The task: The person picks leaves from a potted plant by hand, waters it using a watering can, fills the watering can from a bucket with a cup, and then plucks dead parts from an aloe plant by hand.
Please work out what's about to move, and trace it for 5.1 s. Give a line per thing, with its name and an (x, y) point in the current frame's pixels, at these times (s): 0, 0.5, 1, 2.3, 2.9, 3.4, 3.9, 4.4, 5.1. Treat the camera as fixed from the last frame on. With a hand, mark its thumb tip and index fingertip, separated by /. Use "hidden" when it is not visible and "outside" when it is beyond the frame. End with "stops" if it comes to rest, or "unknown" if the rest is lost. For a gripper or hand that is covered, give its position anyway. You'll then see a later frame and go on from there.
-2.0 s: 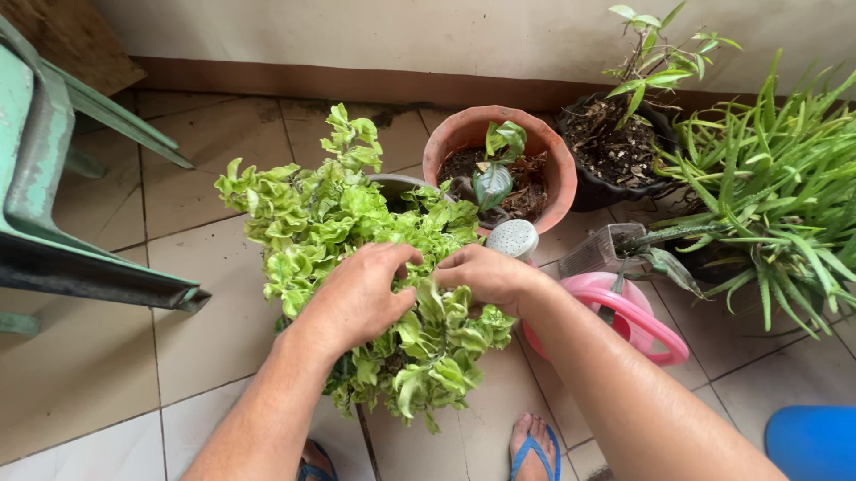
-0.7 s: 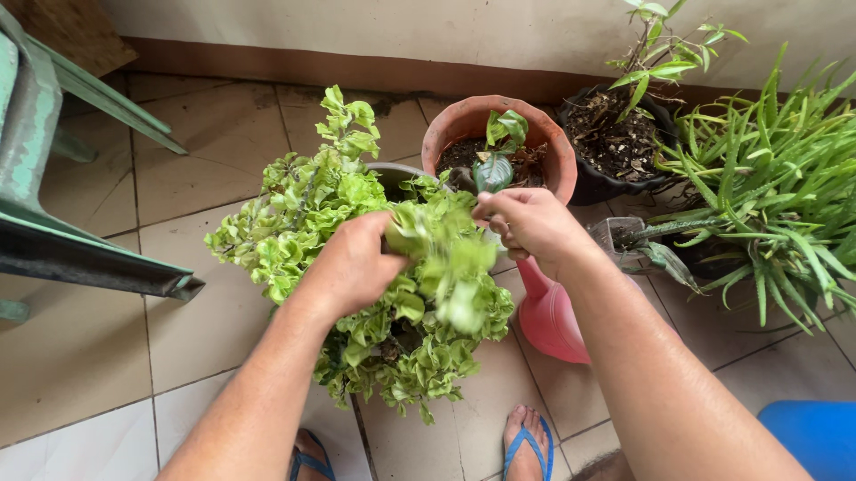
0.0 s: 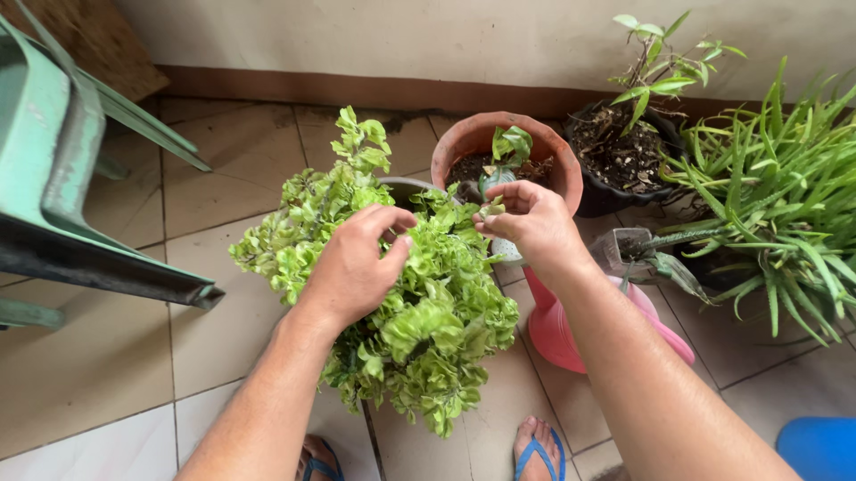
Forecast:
small pale green leaf: (490, 210) (480, 206) (465, 207) (626, 334) (637, 346) (530, 288) (513, 288) (510, 279) (494, 274)
left hand: (405, 241)/(410, 225) (336, 263)/(337, 243) (380, 267)/(384, 242) (461, 311)/(467, 281) (493, 306)/(501, 280) (481, 295)/(484, 268) (450, 282)/(452, 259) (457, 285)/(460, 264) (496, 291)/(498, 286)
right hand: (489, 218)/(487, 197) (487, 213)/(484, 206) (462, 213)/(459, 211) (634, 342)/(625, 328) (646, 356)/(636, 347) (540, 299)/(532, 287) (520, 291)/(509, 281) (519, 286)/(509, 277) (508, 275)/(499, 270)

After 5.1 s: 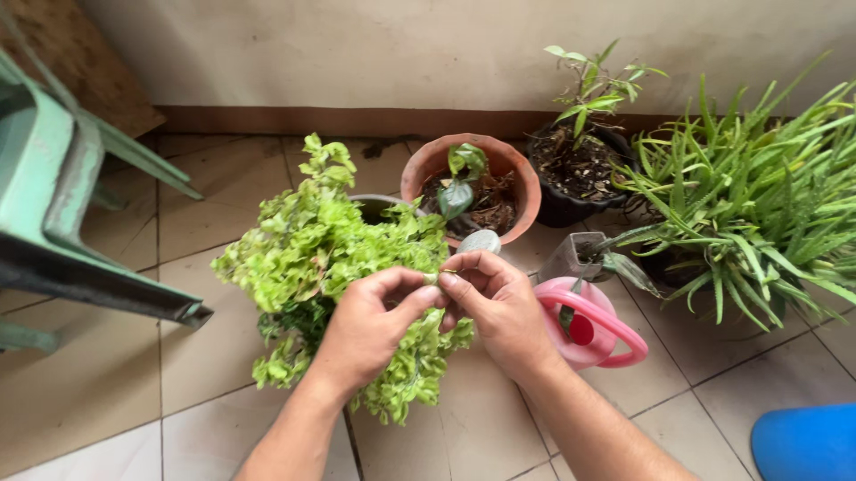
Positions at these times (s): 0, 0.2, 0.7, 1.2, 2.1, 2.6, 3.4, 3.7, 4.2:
small pale green leaf: (435, 278) (428, 274) (430, 276) (422, 272) (392, 270) (390, 272) (415, 278) stops
left hand: (434, 292)/(439, 289) (422, 285)/(422, 285) (425, 281)/(418, 284) (408, 275)/(414, 278) (380, 268)/(380, 274) (379, 271)/(378, 278) (415, 286)/(412, 289) (414, 280)/(413, 289) (410, 280)/(408, 288)
right hand: (446, 278)/(441, 274) (444, 281)/(438, 275) (444, 282)/(438, 283) (452, 273)/(444, 275) (447, 277)/(440, 268) (442, 283)/(435, 287) (426, 285)/(420, 284) (424, 285)/(417, 269) (422, 289)/(418, 267)

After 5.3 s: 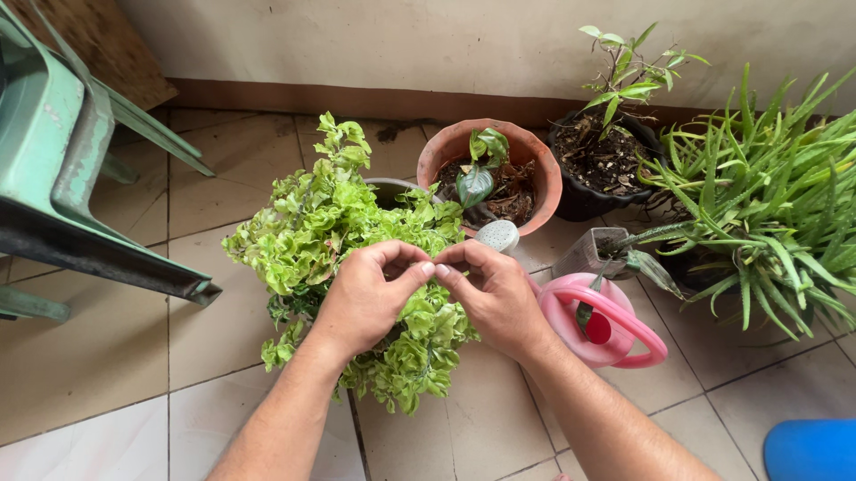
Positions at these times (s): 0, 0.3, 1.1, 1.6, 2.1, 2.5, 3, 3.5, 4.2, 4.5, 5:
left hand: (432, 268)/(430, 266) (427, 273)/(424, 278) (431, 277)/(428, 284) (428, 266)/(432, 274) (426, 260)/(429, 261) (383, 234)/(388, 234) (413, 265)/(413, 264) (426, 276)/(419, 273) (428, 261)/(427, 262) (435, 279)/(423, 278) (416, 285)/(414, 288)
right hand: (438, 272)/(436, 265) (437, 273)/(434, 265) (438, 279)/(432, 270) (442, 270)/(436, 261) (449, 254)/(444, 248) (465, 242)/(459, 235) (436, 265)/(430, 237) (435, 278)/(429, 261) (437, 270)/(434, 258) (437, 271)/(434, 263) (432, 282)/(428, 272)

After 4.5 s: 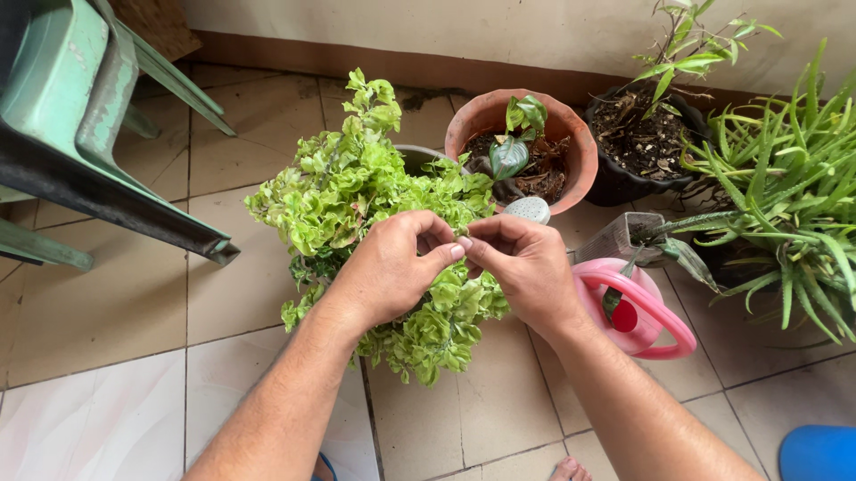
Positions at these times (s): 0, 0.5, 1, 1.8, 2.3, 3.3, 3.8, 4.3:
pink watering can: (614, 307) (614, 307) (614, 307) (614, 307) (614, 307) (652, 289) (690, 194) (605, 161)
left hand: (462, 251)/(448, 249) (441, 256)/(438, 259) (350, 241)/(353, 236) (379, 249)/(382, 242) (409, 242)/(407, 249) (428, 279)/(427, 281) (424, 283)/(428, 275) (424, 294)/(428, 291)
right hand: (464, 243)/(461, 235) (457, 255)/(453, 244) (462, 257)/(470, 219) (420, 238)/(409, 197) (590, 248)/(607, 213) (716, 250)/(724, 237) (701, 100)/(735, 93) (556, 106)/(597, 86)

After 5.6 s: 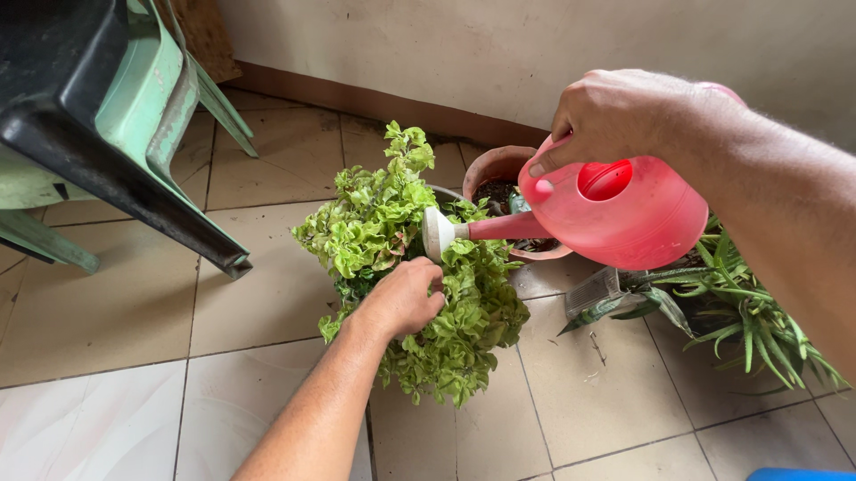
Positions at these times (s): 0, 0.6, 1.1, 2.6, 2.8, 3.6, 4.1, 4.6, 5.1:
pink watering can: (618, 203) (603, 198) (588, 194) (639, 208) (655, 200) (671, 207) (660, 207) (658, 201) (677, 210)
left hand: (438, 298)/(436, 290) (439, 294)/(437, 287) (438, 293)/(437, 286) (437, 282)/(429, 275) (430, 281)/(420, 278) (423, 272)/(414, 269) (424, 269)/(415, 266) (405, 262)/(397, 261) (382, 246)/(374, 231)
right hand: (540, 180)/(565, 157) (517, 184)/(556, 160) (509, 177)/(542, 158) (559, 176)/(579, 162) (550, 176)/(565, 158) (553, 169)/(574, 148) (559, 167)/(575, 147) (569, 145)/(598, 122) (598, 136)/(638, 125)

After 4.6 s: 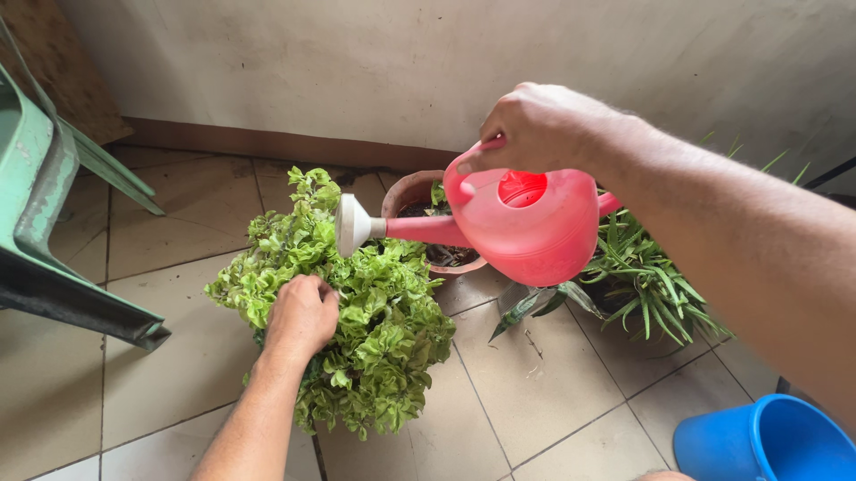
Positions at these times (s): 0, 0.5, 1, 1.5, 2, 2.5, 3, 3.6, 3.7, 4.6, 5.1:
pink watering can: (524, 218) (536, 222) (586, 238) (619, 250) (594, 266) (603, 258) (747, 278) (799, 302) (801, 310) (828, 393) (839, 413)
left hand: (335, 299)/(327, 299) (310, 285)/(301, 270) (322, 272)/(317, 253) (357, 261)/(351, 241) (436, 270)/(429, 246) (571, 256)/(576, 238) (835, 279)/(814, 259) (854, 324)/(842, 287) (837, 325)/(823, 286) outside/(823, 372) outside
right hand: (467, 175)/(490, 154) (489, 167)/(521, 155) (556, 155)/(595, 157) (635, 165)/(661, 169) (606, 184)/(622, 174) (671, 189)/(648, 200) (814, 221)/(794, 202) outside outside outside outside

